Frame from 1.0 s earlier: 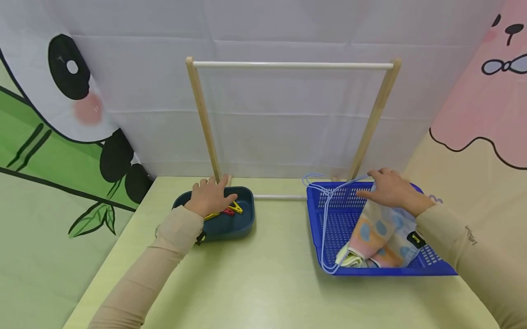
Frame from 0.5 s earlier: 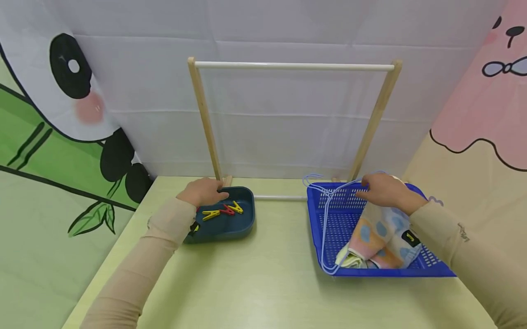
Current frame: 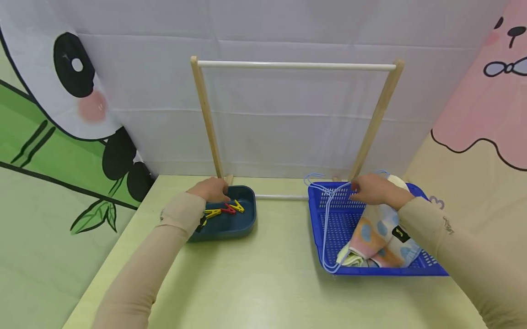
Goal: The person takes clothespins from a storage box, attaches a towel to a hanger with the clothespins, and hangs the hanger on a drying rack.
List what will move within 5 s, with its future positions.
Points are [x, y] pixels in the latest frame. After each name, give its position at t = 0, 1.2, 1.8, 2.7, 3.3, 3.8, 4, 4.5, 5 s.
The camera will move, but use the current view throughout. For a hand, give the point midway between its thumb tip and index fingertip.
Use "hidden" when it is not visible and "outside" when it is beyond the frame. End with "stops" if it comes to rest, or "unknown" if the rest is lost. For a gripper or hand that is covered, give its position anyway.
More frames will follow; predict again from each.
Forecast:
light blue wire hanger: [341, 201] [341, 201] [341, 201] [341, 201] [341, 201] [343, 199] [344, 198] [347, 198] [353, 194]
yellow clothespin: [212, 213] [212, 213] [218, 212] hidden hidden [219, 201] [220, 201] [225, 201] [227, 198]
left hand: [221, 199] [215, 211] [208, 213] [212, 215] [214, 213] [215, 207] [216, 205] [218, 200] [220, 199]
right hand: [343, 194] [330, 193] [327, 195] [324, 194] [325, 193] [326, 191] [324, 189] [326, 189] [332, 181]

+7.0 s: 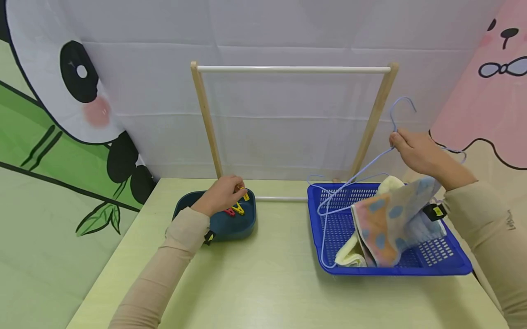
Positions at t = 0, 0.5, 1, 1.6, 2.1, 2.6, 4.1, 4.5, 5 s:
light blue wire hanger: [395, 163] [403, 150] [401, 143] [401, 132] [387, 138] [377, 151] [371, 158] stops
pastel towel with blue dots: [395, 220] [397, 212] [394, 206] [390, 195] [379, 199] [372, 204] [369, 209] stops
yellow clothespin: [245, 196] [250, 189] [259, 186] [272, 187] [288, 195] [294, 191] [322, 184] stops
left hand: [240, 192] [248, 191] [255, 189] [267, 188] [282, 198] [288, 195] [316, 185] stops
right hand: [383, 140] [393, 125] [391, 117] [393, 102] [374, 114] [363, 128] [356, 138] stops

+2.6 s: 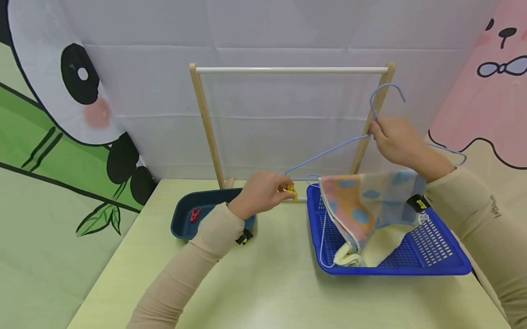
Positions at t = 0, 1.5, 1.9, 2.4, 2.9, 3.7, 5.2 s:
light blue wire hanger: [375, 151] [368, 158] [369, 157] [371, 157] [369, 158] [379, 149] [411, 109]
pastel towel with blue dots: [370, 204] [367, 209] [368, 209] [369, 209] [368, 209] [373, 204] [382, 185]
yellow clothespin: [292, 191] [321, 184] [323, 185] [323, 183] [321, 184] [325, 171] [341, 135]
left hand: [287, 195] [314, 185] [317, 185] [318, 187] [315, 187] [302, 177] [227, 198]
right hand: [361, 128] [354, 138] [355, 137] [357, 137] [355, 137] [365, 129] [405, 85]

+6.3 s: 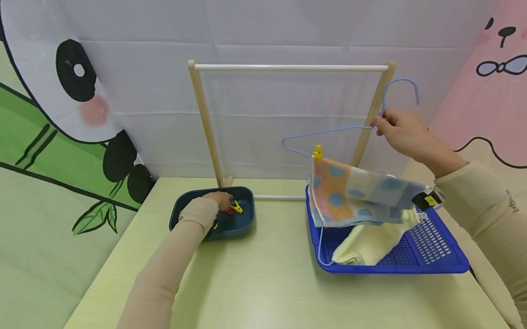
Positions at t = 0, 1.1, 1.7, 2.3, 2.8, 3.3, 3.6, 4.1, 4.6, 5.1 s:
light blue wire hanger: [375, 142] [365, 156] [363, 158] [361, 160] [358, 163] [357, 163] [360, 161] [367, 150] [371, 144] [359, 156]
pastel towel with blue dots: [362, 195] [360, 201] [359, 201] [358, 203] [357, 203] [355, 203] [355, 202] [355, 196] [355, 193] [349, 199]
yellow clothespin: [318, 154] [312, 167] [311, 169] [310, 169] [308, 172] [308, 172] [310, 165] [316, 151] [318, 142] [311, 153]
red clothespin: [229, 210] [230, 212] [230, 212] hidden hidden hidden hidden hidden [252, 177] [271, 174]
left hand: [223, 202] [224, 207] [224, 205] [224, 207] [222, 207] [221, 201] [221, 201] [227, 187] [246, 173] [268, 178]
right hand: [365, 123] [355, 137] [354, 139] [353, 144] [350, 145] [348, 146] [352, 143] [361, 130] [365, 122] [353, 135]

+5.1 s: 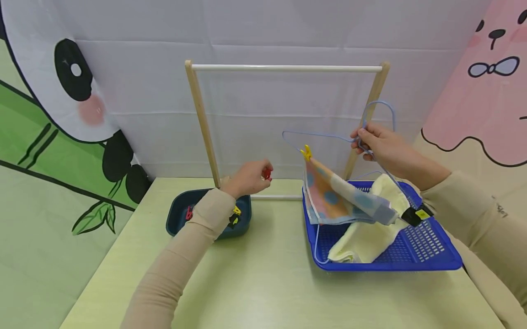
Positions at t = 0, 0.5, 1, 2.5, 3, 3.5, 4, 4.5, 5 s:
light blue wire hanger: [353, 155] [349, 161] [348, 163] [344, 164] [345, 165] [344, 165] [345, 165] [347, 164] [350, 164]
pastel towel with blue dots: [343, 197] [343, 200] [348, 203] [365, 204] [371, 205] stops
yellow clothespin: [306, 153] [304, 157] [303, 158] [298, 162] [298, 163] [297, 163] [298, 163] [300, 162] [302, 161]
red clothespin: [268, 174] [292, 183] [317, 190] [357, 211] [364, 215] [365, 215] [367, 216] [368, 213] [371, 213]
left hand: [264, 177] [288, 185] [313, 190] [350, 212] [358, 215] [359, 217] [362, 218] [363, 215] [361, 212]
right hand: [347, 134] [343, 141] [341, 143] [337, 145] [338, 146] [337, 146] [338, 146] [340, 145] [345, 145]

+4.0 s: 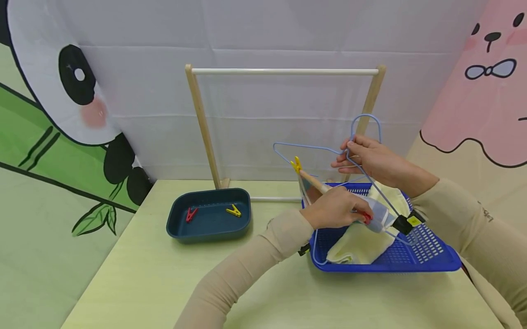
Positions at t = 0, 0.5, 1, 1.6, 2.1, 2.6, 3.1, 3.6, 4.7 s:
light blue wire hanger: [343, 166] [345, 165] [349, 165] [350, 165] [351, 166] [352, 165] [353, 159] [353, 147] [326, 127]
pastel towel with blue dots: [371, 207] [373, 206] [373, 207] [349, 207] [348, 205] [349, 204] [348, 202] [347, 198] [319, 195]
yellow clothespin: [296, 164] [298, 163] [301, 163] [303, 163] [301, 174] [301, 178] [302, 179] [302, 173] [276, 158]
red clothespin: [366, 217] [367, 214] [370, 214] [377, 210] [383, 203] [385, 193] [388, 182] hidden hidden
left hand: [361, 219] [362, 216] [360, 213] [322, 180] [297, 155] [297, 160] [294, 165] [293, 156] [265, 138]
right hand: [336, 148] [338, 146] [343, 146] [344, 145] [340, 147] [341, 148] [342, 145] [348, 131] [340, 116]

